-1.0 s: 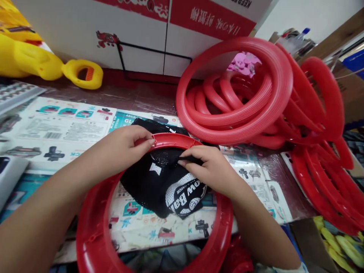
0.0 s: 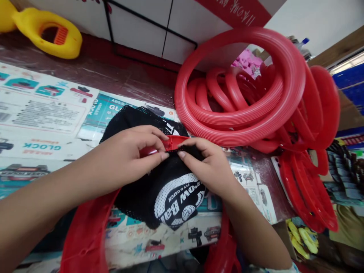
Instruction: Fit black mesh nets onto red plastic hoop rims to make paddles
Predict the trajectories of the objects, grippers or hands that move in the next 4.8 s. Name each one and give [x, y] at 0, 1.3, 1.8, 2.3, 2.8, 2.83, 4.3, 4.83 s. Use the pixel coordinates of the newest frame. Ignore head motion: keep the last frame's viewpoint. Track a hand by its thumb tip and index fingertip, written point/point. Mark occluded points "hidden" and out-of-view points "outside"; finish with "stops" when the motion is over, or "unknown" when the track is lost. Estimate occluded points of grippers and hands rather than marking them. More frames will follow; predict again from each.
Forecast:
left hand: [169, 151]/[163, 163] [163, 145]/[156, 156] [170, 153]/[179, 149] [167, 157]/[178, 148] [153, 154]/[168, 149] [153, 154]/[168, 148] [152, 158]/[175, 150] [163, 156]/[170, 142]
right hand: [180, 150]/[174, 142] [182, 156]/[171, 151] [190, 153]/[181, 150] [191, 155]/[177, 150] [192, 157]/[184, 155] [193, 157]/[184, 157] [194, 159]/[188, 160] [194, 159]/[183, 159]

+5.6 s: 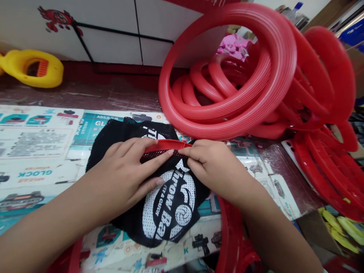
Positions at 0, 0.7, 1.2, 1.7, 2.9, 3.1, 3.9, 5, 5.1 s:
red plastic hoop rim: [167, 145] [162, 146] [163, 146] [167, 146] [169, 144] [169, 145] [168, 145] [151, 150] [158, 149]
black mesh net with white logo: [162, 197] [160, 199] [152, 201] [154, 202] [155, 202] [155, 202] [154, 202] [141, 212] [144, 209]
left hand: [160, 175]/[170, 152] [149, 165]/[164, 151] [144, 161]/[151, 140] [157, 177]/[170, 154] [158, 175]/[169, 156] [158, 175]/[169, 153] [157, 175]/[167, 154] [135, 144]/[138, 139] [146, 143]/[150, 144]
right hand: [189, 154]/[178, 156] [181, 163]/[175, 159] [180, 161]/[169, 158] [186, 157]/[172, 154] [182, 157]/[176, 158] [182, 157]/[176, 157] [185, 158]/[177, 157] [159, 158]/[169, 165] [163, 158]/[174, 168]

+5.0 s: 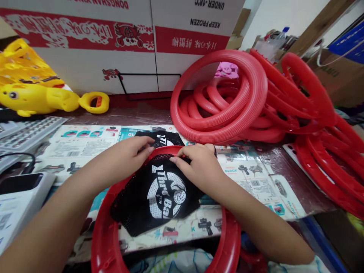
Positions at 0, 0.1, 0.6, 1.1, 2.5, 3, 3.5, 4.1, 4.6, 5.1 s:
red plastic hoop rim: [166, 151] [171, 151] [170, 149] [169, 147] [174, 149] [172, 148] [172, 149] [167, 150] [171, 148] [170, 148]
black mesh net with white logo: [159, 194] [161, 193] [158, 191] [161, 190] [162, 191] [162, 191] [161, 193] [152, 193] stops
left hand: [156, 146]/[156, 145] [162, 146]/[164, 148] [159, 147]/[163, 151] [159, 155]/[168, 153] [162, 163]/[177, 155] [162, 163]/[178, 154] [163, 163]/[176, 154] [149, 155]/[154, 146] [157, 161]/[173, 155] [156, 164]/[174, 154]
right hand: [171, 156]/[179, 162] [174, 157]/[182, 165] [177, 158]/[170, 162] [177, 154]/[173, 154] [189, 156]/[180, 157] [188, 153]/[181, 155] [187, 155]/[184, 157] [181, 167]/[177, 167] [181, 155]/[179, 158] [182, 154]/[177, 155]

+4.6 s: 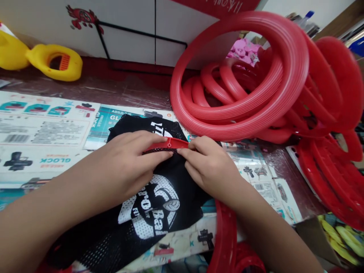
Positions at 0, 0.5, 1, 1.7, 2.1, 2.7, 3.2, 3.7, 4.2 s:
black mesh net with white logo: [145, 205] [146, 204] [146, 205] [146, 205] [145, 204] [145, 203] [144, 204] [145, 197] [148, 200]
left hand: [151, 160]/[173, 153] [150, 162]/[174, 151] [147, 160]/[170, 149] [148, 161]/[171, 149] [149, 160]/[173, 149] [148, 161]/[170, 150] [151, 159]/[170, 146] [145, 150]/[153, 131] [157, 151]/[161, 134]
right hand: [185, 154]/[180, 156] [186, 151]/[178, 152] [183, 154]/[180, 153] [186, 156]/[180, 159] [186, 153]/[181, 156] [185, 153]/[182, 156] [192, 151]/[184, 151] [180, 170]/[194, 170] [187, 157]/[186, 161]

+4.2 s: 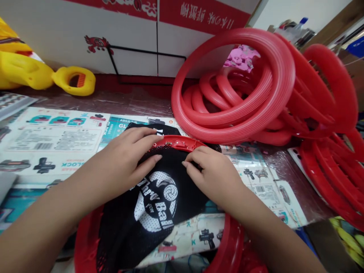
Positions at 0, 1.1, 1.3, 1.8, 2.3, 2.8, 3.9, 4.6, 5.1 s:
red plastic hoop rim: [175, 142] [174, 146] [172, 145] [175, 148] [171, 148] [170, 148] [173, 147] [175, 144] [173, 143]
black mesh net with white logo: [151, 200] [147, 205] [149, 206] [150, 208] [153, 203] [153, 204] [150, 203] [153, 200] [153, 200]
left hand: [159, 155]/[162, 139] [157, 150]/[161, 151] [158, 150]/[163, 151] [158, 156]/[165, 160] [161, 160]/[175, 154] [162, 160]/[173, 151] [156, 158]/[163, 147] [157, 161]/[177, 150] [157, 161]/[175, 150]
right hand: [186, 160]/[186, 164] [173, 164]/[164, 160] [180, 156]/[164, 153] [193, 160]/[176, 164] [189, 157]/[177, 160] [188, 155]/[176, 156] [185, 169]/[178, 167] [189, 155]/[181, 156] [188, 154]/[181, 157]

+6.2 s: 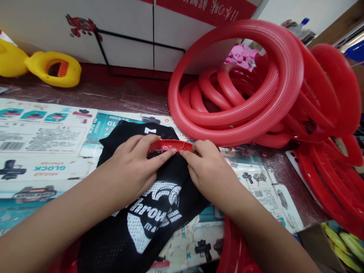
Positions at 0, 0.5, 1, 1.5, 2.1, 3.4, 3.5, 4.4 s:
black mesh net with white logo: [145, 209] [137, 218] [140, 215] [141, 212] [142, 213] [140, 216] [140, 216] [135, 222]
left hand: [152, 165]/[172, 150] [140, 157]/[152, 141] [153, 164]/[169, 149] [154, 165]/[170, 150] [153, 165]/[172, 149] [153, 165]/[172, 146] [153, 165]/[171, 146] [141, 155]/[155, 141]
right hand: [190, 157]/[182, 157] [178, 177]/[169, 169] [185, 157]/[178, 158] [185, 156]/[179, 157] [187, 153]/[181, 158] [181, 147]/[181, 154] [181, 145]/[180, 152] [182, 161]/[193, 165]

